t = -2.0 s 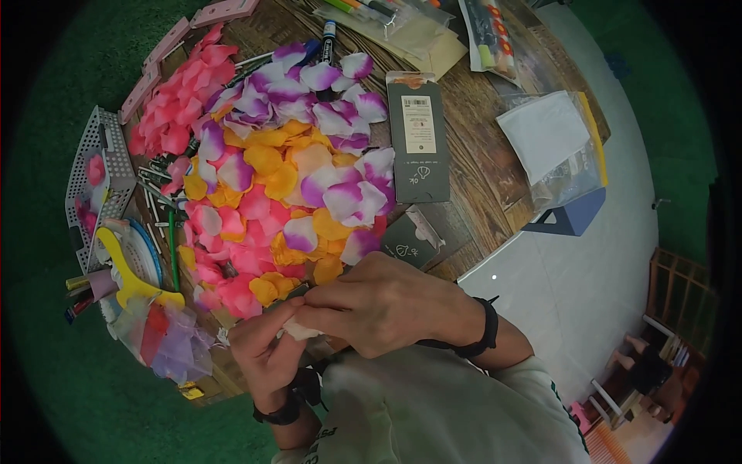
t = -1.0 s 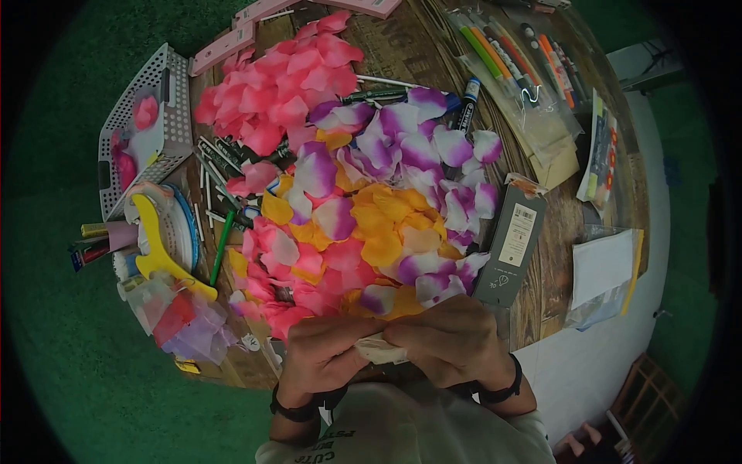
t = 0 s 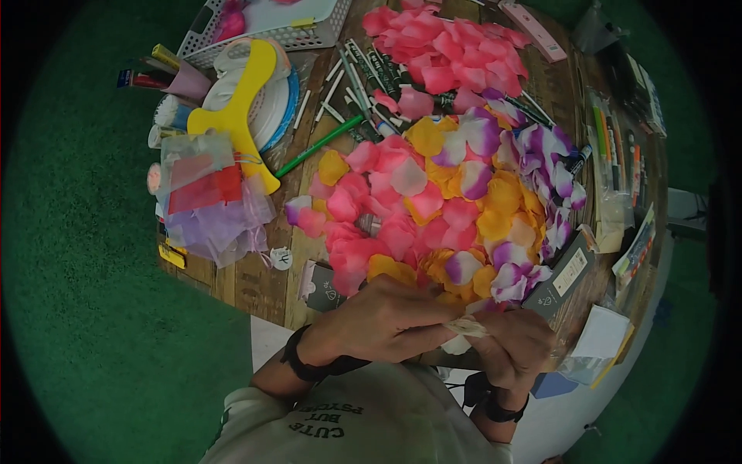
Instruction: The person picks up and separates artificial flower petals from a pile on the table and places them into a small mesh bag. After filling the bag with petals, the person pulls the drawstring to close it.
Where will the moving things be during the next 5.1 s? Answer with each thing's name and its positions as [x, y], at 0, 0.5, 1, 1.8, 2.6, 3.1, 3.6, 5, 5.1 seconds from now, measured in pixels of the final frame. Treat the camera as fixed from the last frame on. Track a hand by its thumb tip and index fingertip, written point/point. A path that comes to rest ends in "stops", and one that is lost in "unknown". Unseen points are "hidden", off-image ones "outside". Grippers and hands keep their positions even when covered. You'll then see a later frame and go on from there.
stack of white fabric petals: [464, 332] [434, 334] [411, 338] [449, 348] [436, 359] [447, 358] [441, 353] [371, 351] [363, 348]
purple and white fabric petal: [297, 210] [297, 210] [300, 209] [369, 177] [424, 217] stops
clump of pink fabric petals: [352, 261] [352, 261] [352, 261] [352, 261] [361, 248] [409, 224] [362, 243] stops
left hand: [446, 330]/[460, 312] [419, 333]/[426, 313] [299, 229]/[283, 207] [357, 206]/[354, 185] [349, 260]/[356, 238] [398, 213]/[400, 195] [339, 258]/[319, 214] [352, 353]/[362, 344] [352, 349]/[361, 339]
right hand: [476, 335]/[476, 318] [448, 335]/[450, 316] [433, 346]/[439, 321] [464, 350]/[479, 335] [457, 359]/[467, 348] [462, 357]/[474, 345] [456, 352]/[468, 339] [371, 354]/[375, 325] [370, 354]/[370, 332]

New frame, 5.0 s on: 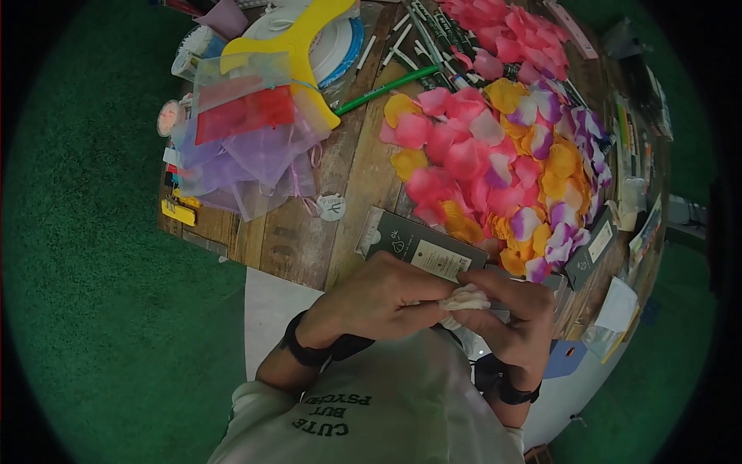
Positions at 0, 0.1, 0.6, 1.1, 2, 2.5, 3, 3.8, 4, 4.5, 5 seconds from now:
stack of white fabric petals: [466, 302] [458, 299] [462, 298] [487, 301] [503, 305] [522, 290] [495, 274] [502, 268] [501, 254] [509, 266] [510, 275]
left hand: [440, 308]/[452, 297] [442, 302]/[454, 289] [449, 301]/[465, 280] [465, 299]/[476, 278] [492, 291]/[506, 277] [502, 293]/[507, 269] [486, 282]/[493, 257] [494, 275]/[500, 250] [488, 264]/[494, 238] [491, 278]/[501, 252] [490, 287]/[501, 256]
right hand: [466, 305]/[475, 271] [465, 305]/[469, 279] [485, 325]/[494, 308] [504, 321]/[516, 298] [515, 309]/[517, 313] [540, 307]/[549, 288] [568, 254]/[580, 241] [570, 266]/[580, 254] [548, 285]/[571, 251] [520, 294]/[527, 252] [522, 297]/[531, 270]

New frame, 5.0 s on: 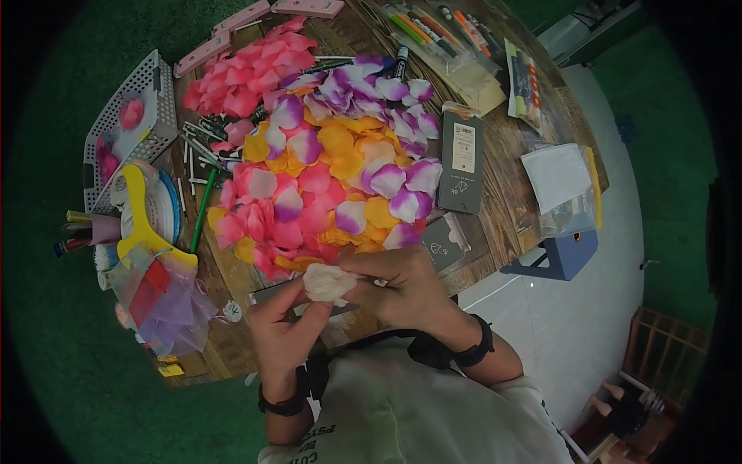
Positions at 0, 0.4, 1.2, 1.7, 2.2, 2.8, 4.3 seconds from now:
stack of white fabric petals: [328, 283] [338, 286] [339, 272] [346, 264] [375, 253] [362, 280] [463, 203]
left hand: [327, 301]/[318, 272] [332, 294]/[323, 268] [332, 272]/[323, 253] [334, 273]/[334, 252] [352, 272]/[336, 237] [349, 285]/[340, 259] [298, 288]/[296, 268]
right hand: [351, 293]/[337, 267] [356, 290]/[342, 267] [368, 271]/[361, 251] [365, 264]/[357, 248] [393, 255]/[390, 233] [386, 276]/[376, 257] [476, 207]/[471, 192]

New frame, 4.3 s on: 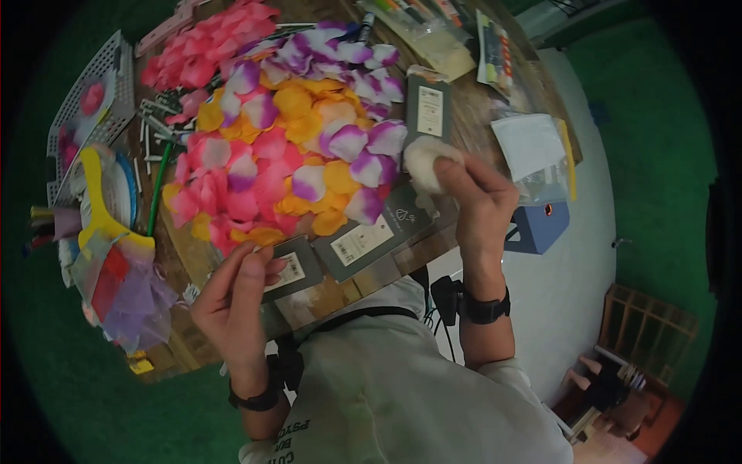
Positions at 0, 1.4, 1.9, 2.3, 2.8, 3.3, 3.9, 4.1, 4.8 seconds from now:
stack of white fabric petals: [430, 162] [474, 157] [464, 152] [468, 147] [469, 147] [272, 301] [236, 345] [239, 334] [235, 325]
light blue mesh drawstring bag: [93, 266] [93, 266] [93, 266] [94, 268] [90, 269] [124, 257] [183, 253] [195, 253] [212, 267]
left hand: [250, 259]/[248, 239] [169, 302]/[152, 296] [120, 287]/[105, 289] [115, 275]/[103, 271] [90, 278]/[86, 279] [105, 312]/[99, 294] [147, 309]/[150, 283] [157, 319]/[165, 294] [189, 310]/[169, 283]
right hand: [445, 165]/[439, 151] [483, 158]/[477, 151] [475, 153]/[469, 145] [477, 146]/[474, 141] [482, 150]/[478, 137] [287, 291]/[258, 265] [260, 330]/[199, 288] [262, 321]/[216, 295] [278, 322]/[242, 313]

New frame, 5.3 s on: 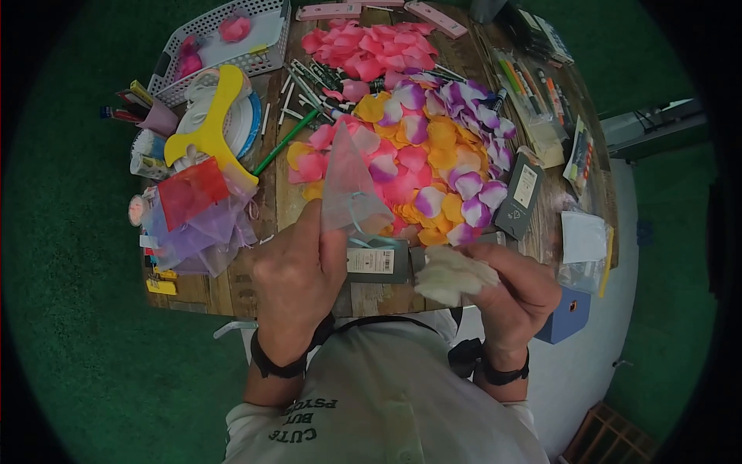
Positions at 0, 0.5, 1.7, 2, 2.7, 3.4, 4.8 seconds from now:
stack of white fabric petals: [452, 276] [394, 277] [427, 208] [421, 219] [403, 214] [382, 223] [390, 219]
light blue mesh drawstring bag: [351, 191] [374, 214] [391, 199] [408, 224] [397, 218] [379, 230] [396, 242]
left hand: [326, 223]/[324, 201] [373, 251]/[373, 226] [405, 260]/[406, 239] [422, 283]/[428, 262] [425, 286]/[426, 268] [375, 248]/[377, 215] [406, 294]/[379, 306]
right hand: [465, 277]/[461, 247] [409, 279]/[401, 252] [447, 223]/[441, 188] [448, 225]/[459, 181] [416, 219]/[420, 183] [409, 242]/[408, 203] [422, 237]/[424, 206]

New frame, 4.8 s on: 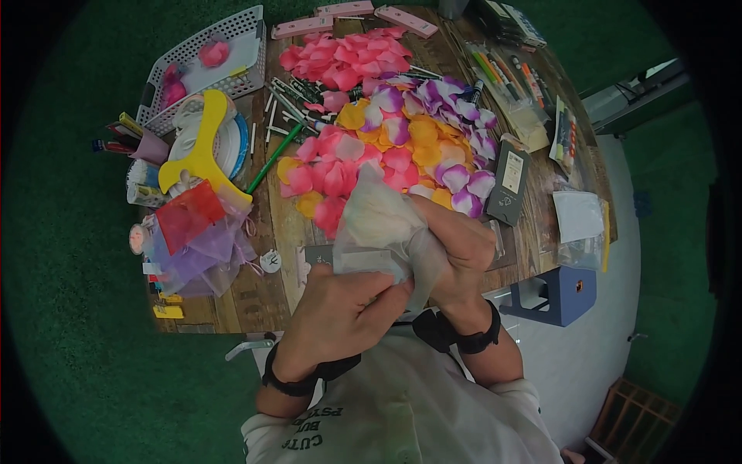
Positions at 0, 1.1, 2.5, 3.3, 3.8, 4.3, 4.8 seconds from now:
stack of white fabric petals: [377, 216] [367, 238] [374, 259] [366, 250] [363, 257] [361, 259] [369, 257]
light blue mesh drawstring bag: [385, 237] [378, 252] [394, 275] [395, 263] [393, 270] [385, 270] [386, 267]
left hand: [402, 287]/[377, 302] [365, 260]/[353, 206] [372, 269]/[373, 228] [370, 259]/[367, 213] [366, 269]/[357, 221] [367, 277]/[357, 217] [359, 274]/[355, 221]
right hand: [411, 230]/[407, 200] [395, 250]/[389, 213] [394, 275]/[402, 230] [407, 258]/[397, 233] [404, 266]/[389, 238] [400, 272]/[387, 240] [390, 271]/[378, 233]

